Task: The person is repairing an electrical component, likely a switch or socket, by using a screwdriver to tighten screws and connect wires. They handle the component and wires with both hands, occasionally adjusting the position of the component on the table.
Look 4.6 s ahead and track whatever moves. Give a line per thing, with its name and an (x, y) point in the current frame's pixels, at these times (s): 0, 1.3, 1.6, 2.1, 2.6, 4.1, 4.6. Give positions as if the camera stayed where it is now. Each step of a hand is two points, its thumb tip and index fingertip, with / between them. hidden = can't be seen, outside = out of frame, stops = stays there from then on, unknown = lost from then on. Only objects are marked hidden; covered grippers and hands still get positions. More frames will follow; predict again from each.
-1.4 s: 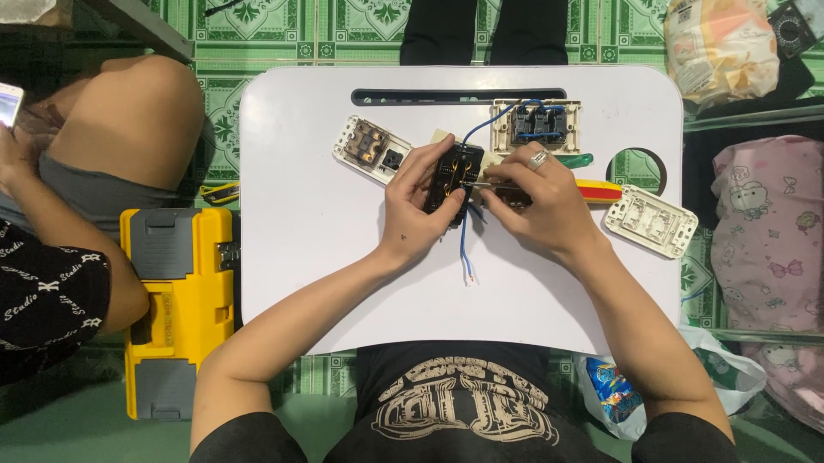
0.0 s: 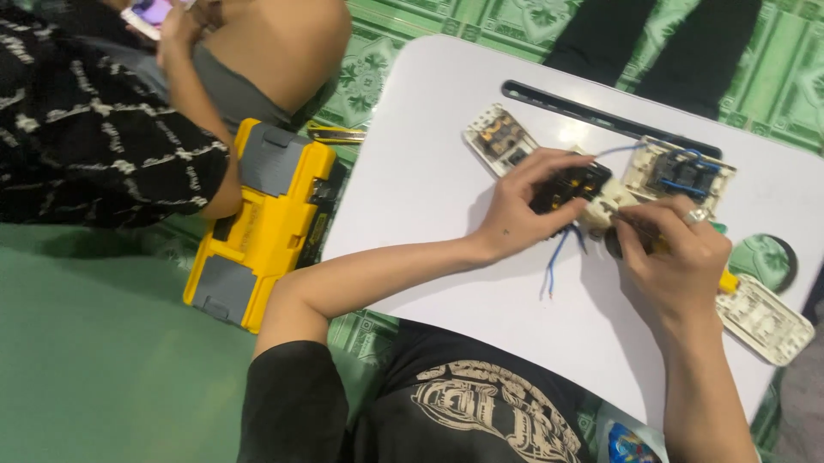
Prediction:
black socket block with brass contacts: (569, 190) (563, 197) (563, 200) (565, 195) (558, 212) (552, 183) (565, 184)
yellow and red screwdriver: (721, 278) (727, 277) (727, 278) (734, 269) (694, 261) (664, 286) (597, 271)
small green screwdriver: (717, 228) (717, 228) (717, 228) (717, 228) (717, 228) (717, 228) (682, 228)
single blue wire: (618, 150) (627, 192) (626, 196) (624, 173) (627, 196) (616, 168) (634, 157)
left hand: (582, 201)/(588, 161) (550, 218)/(600, 189) (544, 218)/(597, 191) (550, 213)/(592, 165) (557, 234)/(592, 191) (544, 197)/(585, 155) (556, 203)/(589, 149)
right hand: (624, 216)/(628, 213) (606, 225)/(606, 223) (607, 224)/(607, 222) (596, 226)/(606, 228) (563, 242)/(572, 231) (540, 253)/(547, 247) (681, 221)/(683, 217)

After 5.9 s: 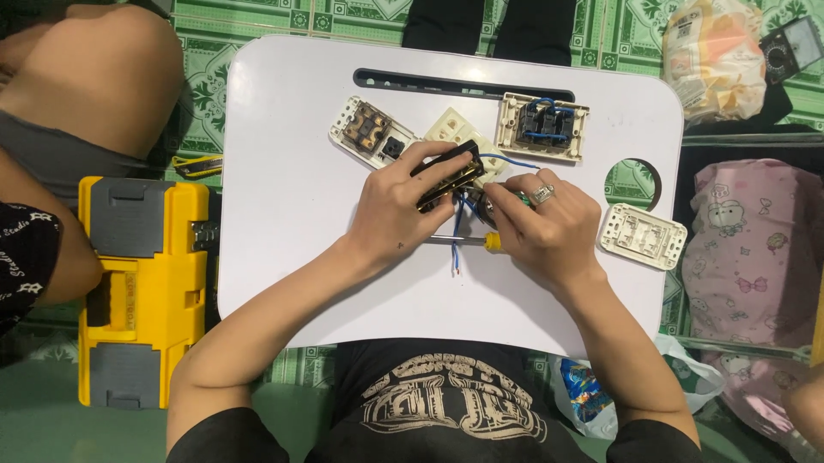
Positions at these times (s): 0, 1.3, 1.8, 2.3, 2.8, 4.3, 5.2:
black socket block with brass contacts: (448, 176) (451, 181) (456, 186) (453, 179) (382, 146) (424, 99) (452, 158)
small green screwdriver: (523, 198) (502, 217) (499, 211) (500, 213) (480, 200) (446, 231) (541, 206)
single blue wire: (509, 159) (512, 164) (511, 177) (507, 171) hidden outside (493, 80)
left hand: (444, 190)/(469, 156) (450, 197)/(468, 165) (464, 205)/(483, 172) (458, 197)/(477, 163) (372, 144)/(365, 113) (409, 89)/(407, 36) (439, 152)/(432, 112)
right hand: (494, 188)/(488, 191) (483, 200)/(486, 201) (487, 206)/(490, 213) (478, 209)/(490, 213) (467, 212)/(469, 216) (433, 242)/(423, 232) (539, 208)/(513, 197)

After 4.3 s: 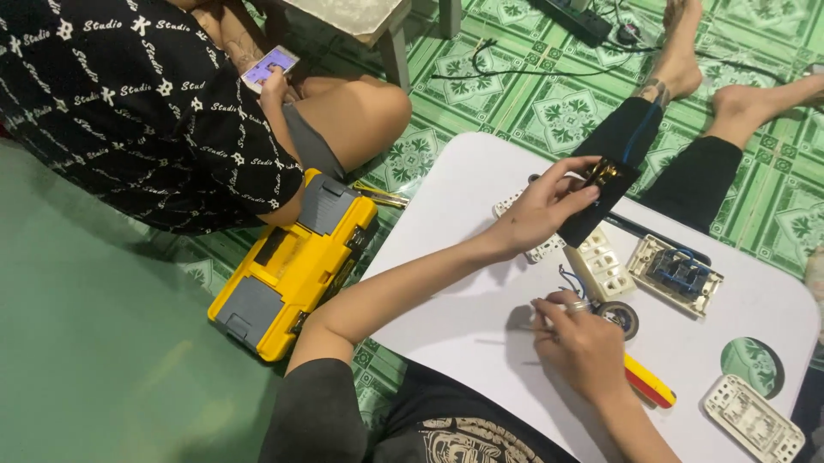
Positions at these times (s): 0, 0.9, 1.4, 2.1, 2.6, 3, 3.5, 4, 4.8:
black socket block with brass contacts: (597, 202) (593, 253) (593, 254) (590, 248) (595, 242) (589, 278) (594, 307) (597, 315) (605, 302)
small green screwdriver: (556, 313) (658, 325) (644, 316) (635, 331) (655, 328) (664, 335) (651, 344) (623, 359) (620, 355)
single blue wire: (640, 129) (652, 212) (610, 192) (534, 212) (589, 176) (628, 213) (656, 266) (684, 293) (692, 290)
left hand: (593, 191)/(600, 160) (590, 242)/(587, 217) (582, 252)/(581, 230) (588, 279)/(578, 251) (579, 252)/(577, 219) (574, 270)/(598, 236) (587, 290)/(623, 264) (591, 328)/(625, 295) (605, 307)/(616, 290)
right hand: (540, 317)/(536, 305) (655, 327)/(634, 306) (637, 310)/(642, 289) (623, 318)/(628, 293) (636, 311)/(638, 298) (617, 310)/(643, 301) (606, 318)/(616, 315) (622, 329)/(619, 333) (631, 308)/(615, 306)

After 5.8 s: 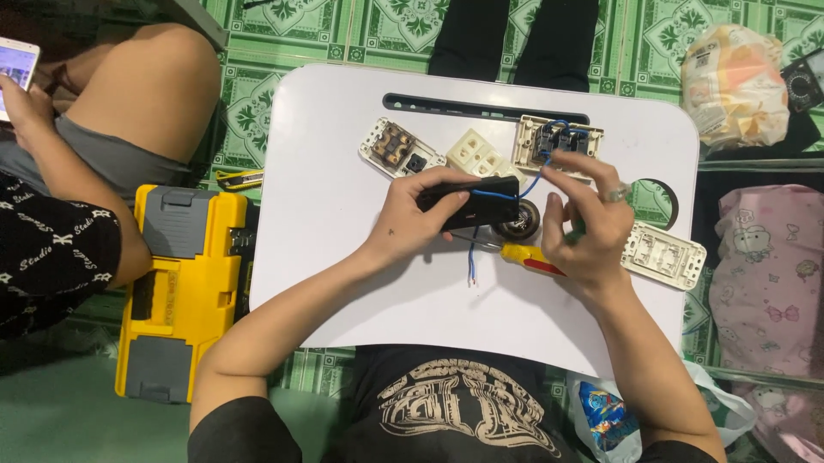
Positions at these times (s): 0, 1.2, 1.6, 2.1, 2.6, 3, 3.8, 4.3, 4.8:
small green screwdriver: (573, 235) (549, 248) (554, 241) (551, 255) (572, 232) (583, 207) (559, 230) (528, 240) (562, 238)
single blue wire: (530, 188) (493, 215) (494, 208) (484, 220) (490, 206) (495, 213) (477, 218) (467, 231) (472, 231)
left hand: (467, 194)/(479, 180) (462, 199)/(479, 186) (457, 191)/(471, 172) (465, 193)/(479, 179) (465, 184)/(469, 171) (458, 189)/(473, 177) (451, 191)/(464, 179) (455, 194)/(467, 186) (460, 200)/(469, 190)
right hand: (557, 193)/(541, 176) (514, 212)/(525, 192) (525, 203)/(520, 194) (522, 208)/(511, 208) (526, 210)/(529, 206) (526, 193)/(530, 191) (503, 222)/(512, 199) (489, 224)/(486, 215) (497, 223)/(495, 219)

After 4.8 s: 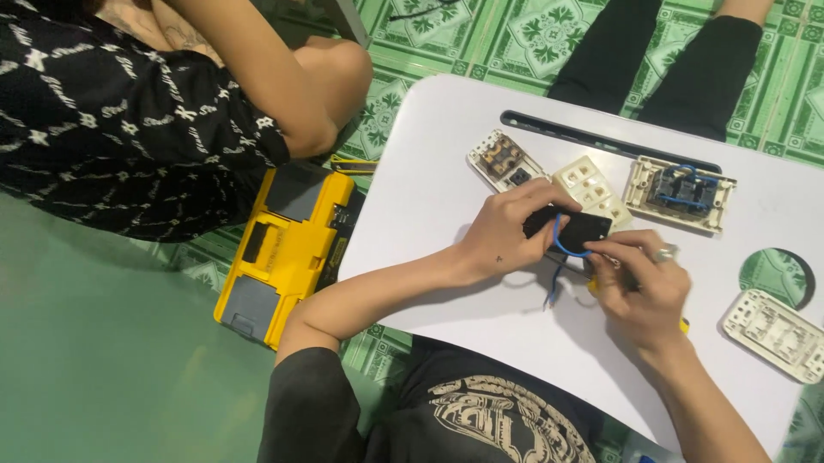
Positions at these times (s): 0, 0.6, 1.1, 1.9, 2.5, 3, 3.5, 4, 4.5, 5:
black socket block with brass contacts: (569, 230) (569, 213) (578, 249) (574, 262) (585, 265) (577, 256) (583, 271) (570, 259) (488, 205) (589, 239)
small green screwdriver: (666, 281) (727, 289) (708, 294) (639, 333) hidden hidden (677, 290) (645, 284) (665, 263) (653, 275)
single blue wire: (566, 252) (638, 218) (650, 253) (628, 299) (716, 297) (678, 281) (659, 257) (631, 219) hidden hidden
left hand: (563, 218)/(575, 210) (566, 206)/(575, 197) (581, 236)/(591, 230) (576, 261)/(597, 250) (593, 261)/(605, 242) (594, 261)/(609, 243) (584, 256)/(599, 250) (575, 238)/(581, 229) (488, 188)/(505, 174) (571, 229)/(590, 205)
right hand: (594, 251)/(593, 247) (690, 248)/(684, 255) (619, 286)/(641, 270) (593, 280)/(585, 277) (615, 273)/(609, 272) (607, 270)/(608, 261) (584, 303)/(619, 242) (567, 281)/(580, 248) (637, 247)/(639, 233) (602, 260)/(631, 215)

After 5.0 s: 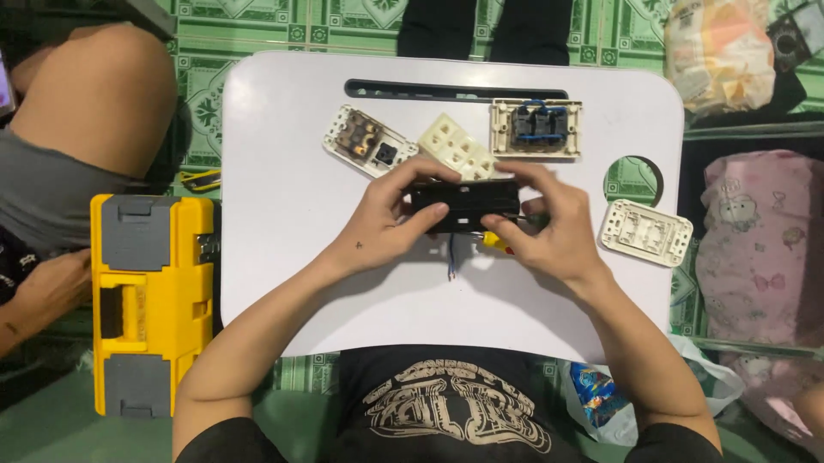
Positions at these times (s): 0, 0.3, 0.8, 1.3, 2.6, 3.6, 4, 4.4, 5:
black socket block with brass contacts: (465, 206) (477, 204) (482, 234) (469, 239) (483, 198) (473, 202) (488, 196) (491, 201) (493, 203)
small green screwdriver: (530, 224) (533, 218) (544, 249) hidden (544, 224) (532, 226) (550, 202) (558, 209) (561, 210)
left hand: (444, 202)/(455, 172) (468, 258)/(461, 170) (467, 265)/(465, 200) (450, 226)/(449, 224) (432, 191)/(447, 171) (451, 210)/(449, 170) (450, 222)/(460, 173) (453, 235)/(455, 187) (456, 235)/(434, 195)
right hand: (483, 222)/(497, 169) (502, 201)/(490, 189) (469, 264)/(502, 203) (483, 264)/(476, 221) (492, 221)/(493, 193) (473, 230)/(492, 183) (509, 204)/(511, 162) (510, 209)/(522, 166) (511, 214)/(526, 169)

